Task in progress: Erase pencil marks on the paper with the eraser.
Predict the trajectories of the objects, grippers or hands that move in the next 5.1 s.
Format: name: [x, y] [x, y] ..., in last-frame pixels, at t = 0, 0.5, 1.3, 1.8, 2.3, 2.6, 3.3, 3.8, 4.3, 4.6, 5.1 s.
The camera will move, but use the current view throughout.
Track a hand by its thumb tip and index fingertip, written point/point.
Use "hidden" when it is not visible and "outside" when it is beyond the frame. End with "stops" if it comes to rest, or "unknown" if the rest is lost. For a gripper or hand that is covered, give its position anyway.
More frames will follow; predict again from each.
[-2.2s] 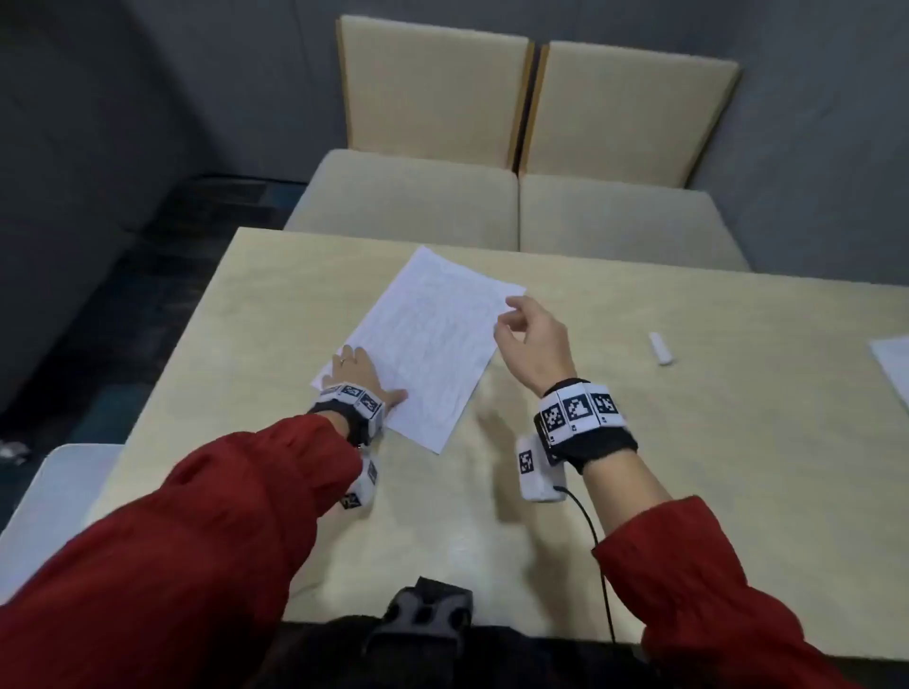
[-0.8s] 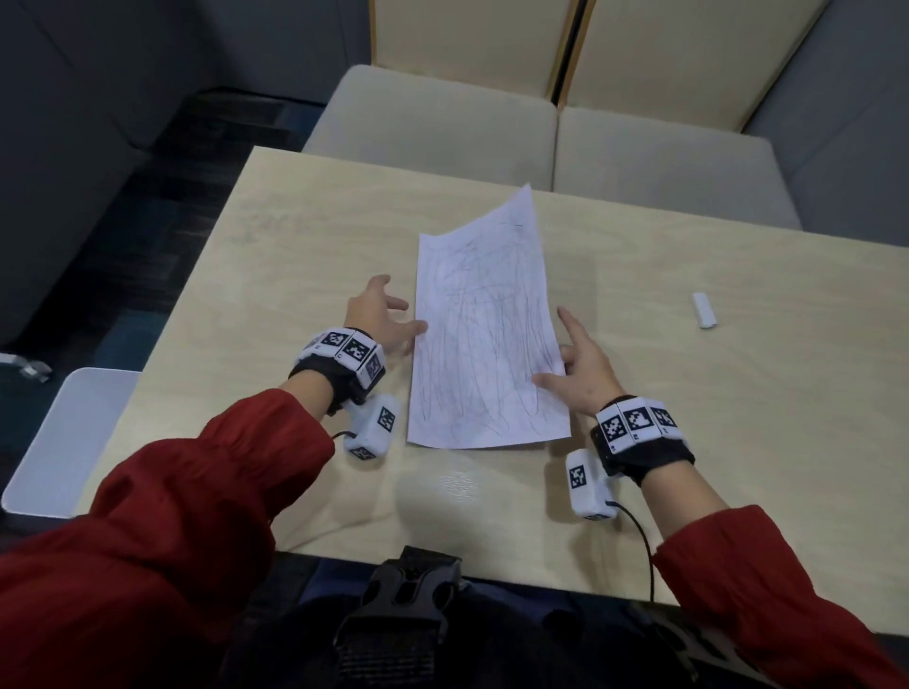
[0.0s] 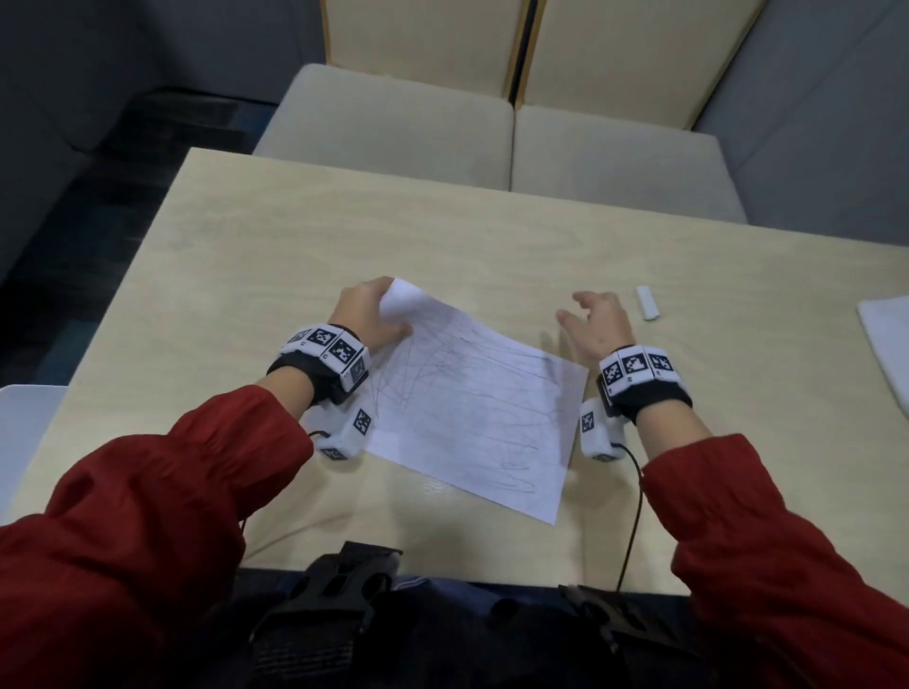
white paper sheet with pencil scribbles: [469, 405] [475, 388] [484, 398] [477, 445] [472, 475] [473, 520] [499, 565] [501, 570] [488, 582] [494, 578] [500, 579]
small white eraser: [648, 303] [625, 307] [587, 313] hidden hidden hidden [496, 528] [456, 484] [440, 472] stops
left hand: [407, 325]/[396, 291] [389, 317]/[381, 295] [377, 351]/[395, 287] [405, 434]/[412, 376] [435, 478]/[435, 416] [427, 526]/[418, 482] [429, 550]/[418, 513] [447, 555]/[436, 460] [450, 582]/[429, 472] [450, 571]/[432, 467] [454, 572]/[435, 458]
right hand: [559, 310]/[573, 296] [605, 317]/[613, 290] [591, 324]/[602, 316] [514, 415]/[513, 410] [513, 418]/[492, 408] [500, 450]/[485, 448] [494, 511]/[506, 489] [469, 458]/[462, 451] [446, 451]/[449, 443] stops

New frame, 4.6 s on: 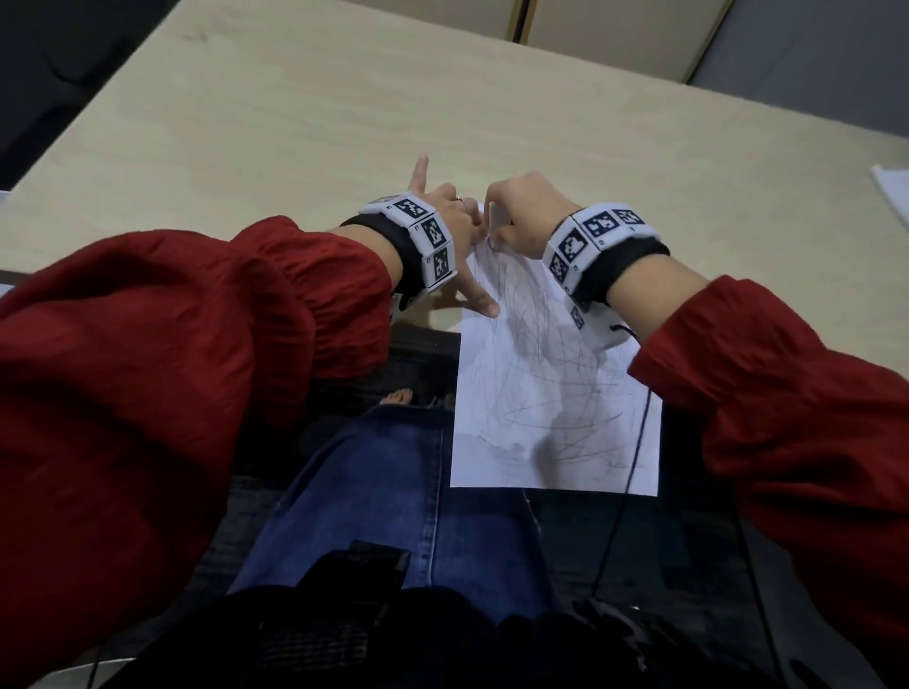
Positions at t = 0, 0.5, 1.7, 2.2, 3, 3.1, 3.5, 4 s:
white paper sheet with pencil scribbles: [551, 345] [559, 344] [595, 319] [613, 260] stops
small white eraser: [493, 220] [491, 211] [584, 240] [589, 227] [529, 201] [520, 219] [517, 220] [529, 211]
left hand: [511, 312]/[477, 249] [516, 310]/[481, 237] [502, 296]/[450, 248] [520, 256]/[518, 239] [523, 291]/[516, 201] [520, 292]/[515, 200] [522, 296]/[520, 207] [520, 293]/[515, 198]
right hand: [501, 228]/[497, 226] [503, 215]/[499, 215] [581, 259]/[583, 239] [586, 250]/[583, 233] [532, 190]/[534, 210] [529, 205]/[527, 224] [524, 223]/[515, 224] [530, 203]/[533, 214]

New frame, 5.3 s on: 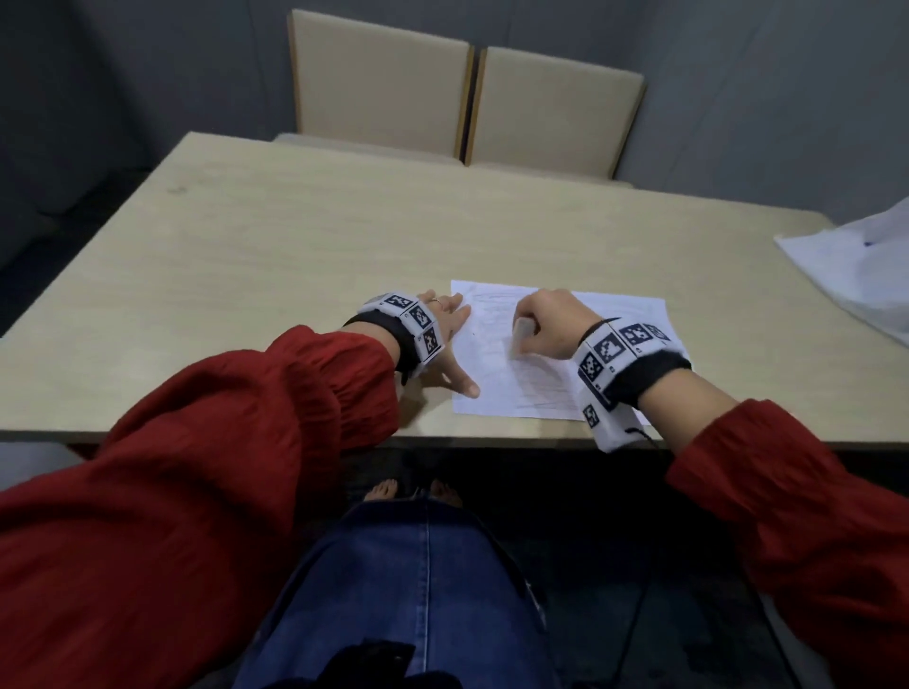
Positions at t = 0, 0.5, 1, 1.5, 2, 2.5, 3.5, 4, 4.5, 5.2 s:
white paper sheet with pencil scribbles: [565, 355] [537, 327] [529, 330] [464, 307] [401, 304] [397, 301] [404, 270] [393, 290] [391, 289] [378, 289]
small white eraser: [521, 334] [516, 321] [538, 307] [510, 322] [445, 350] [447, 353] [483, 320] [499, 306] [495, 295] [487, 310]
left hand: [474, 393]/[466, 304] [487, 334]/[451, 292] [465, 306]/[479, 255] [442, 379]/[432, 334] [443, 382]/[408, 330] [467, 388]/[427, 325] [449, 356]/[426, 286] [444, 334]/[408, 329] [487, 359]/[497, 295] [485, 358]/[491, 297]
right hand: [529, 330]/[521, 337] [511, 335]/[518, 316] [542, 309]/[542, 296] [507, 324]/[515, 313] [444, 351]/[451, 342] [450, 360]/[447, 364] [453, 334]/[457, 338] [499, 317]/[503, 311] [509, 295]/[497, 302] [496, 318]/[485, 320]

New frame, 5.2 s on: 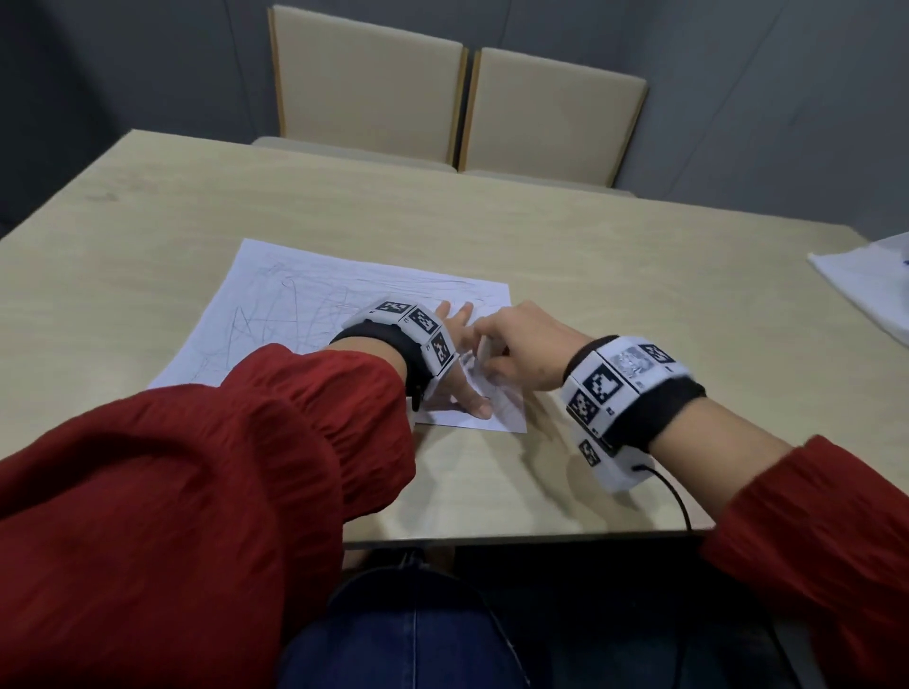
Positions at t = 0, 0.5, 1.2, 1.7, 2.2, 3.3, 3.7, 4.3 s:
small white eraser: [486, 352] [491, 333] [486, 328] [491, 344] [504, 360] [507, 335] [500, 334] [508, 381]
left hand: [483, 414]/[491, 332] [486, 416]/[491, 316] [484, 417]/[495, 319] [484, 416]/[492, 319] [484, 417]/[481, 314] stops
right hand: [497, 362]/[483, 364] [496, 345]/[488, 345] [484, 338]/[477, 335] [491, 351]/[478, 351] [498, 371]/[497, 366] [501, 342]/[490, 333] [493, 339]/[483, 330] [500, 385]/[494, 380]

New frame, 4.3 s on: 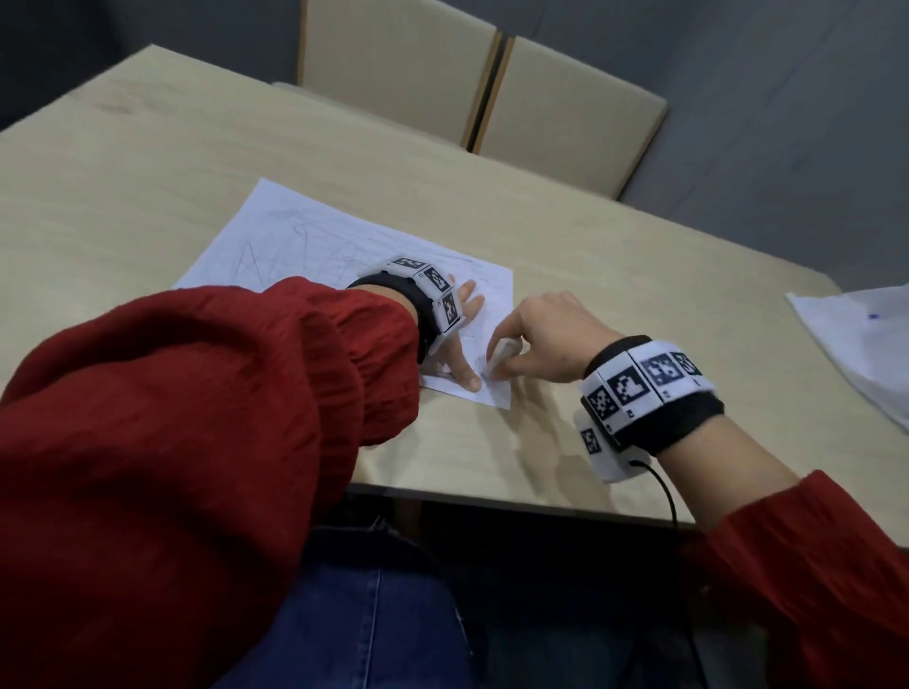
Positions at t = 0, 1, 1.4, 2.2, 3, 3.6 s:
small white eraser: [500, 358] [490, 317] [496, 311] [498, 322] [518, 342] [523, 304]
left hand: [470, 386]/[477, 291] [472, 392]/[486, 295] [477, 393]/[489, 294] [474, 391]/[480, 290] [471, 388]/[479, 292] [498, 357]/[465, 300]
right hand: [492, 360]/[487, 355] [481, 323]/[478, 312] [478, 321]/[481, 314] [488, 326]/[488, 318] [513, 343]/[501, 338] [522, 313]/[514, 307]

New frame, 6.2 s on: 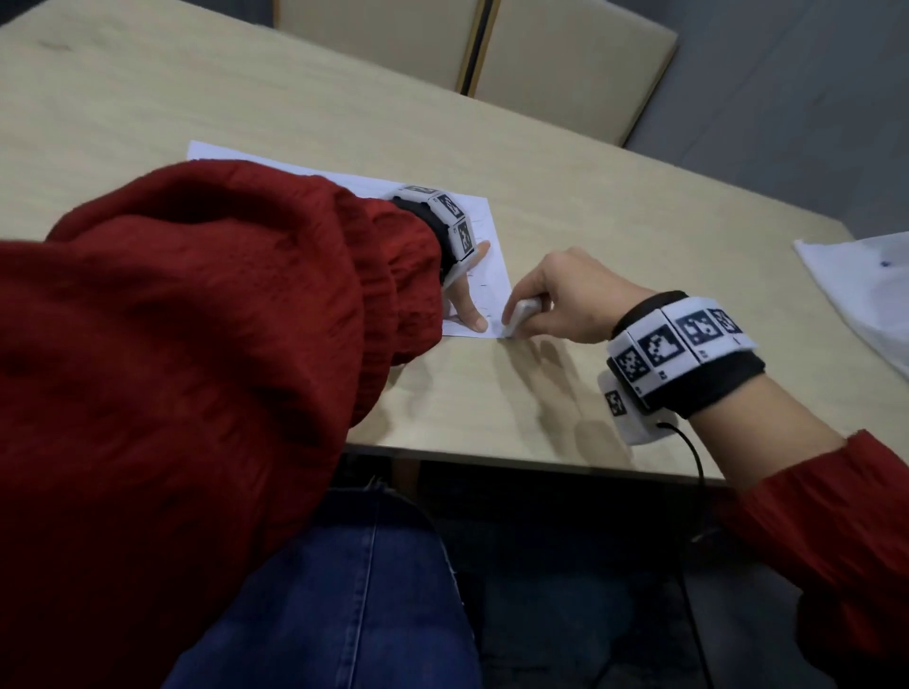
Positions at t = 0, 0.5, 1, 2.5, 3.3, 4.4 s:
white paper sheet with pencil scribbles: hidden hidden [348, 227] [353, 231] [364, 233] [364, 263]
small white eraser: [521, 317] [510, 312] [500, 307] [535, 314] [577, 299] [575, 307]
right hand: [527, 325]/[511, 326] [517, 311]/[494, 312] [499, 306]/[480, 302] [522, 327]/[517, 318] [565, 317]/[569, 311] [565, 316]/[564, 311]

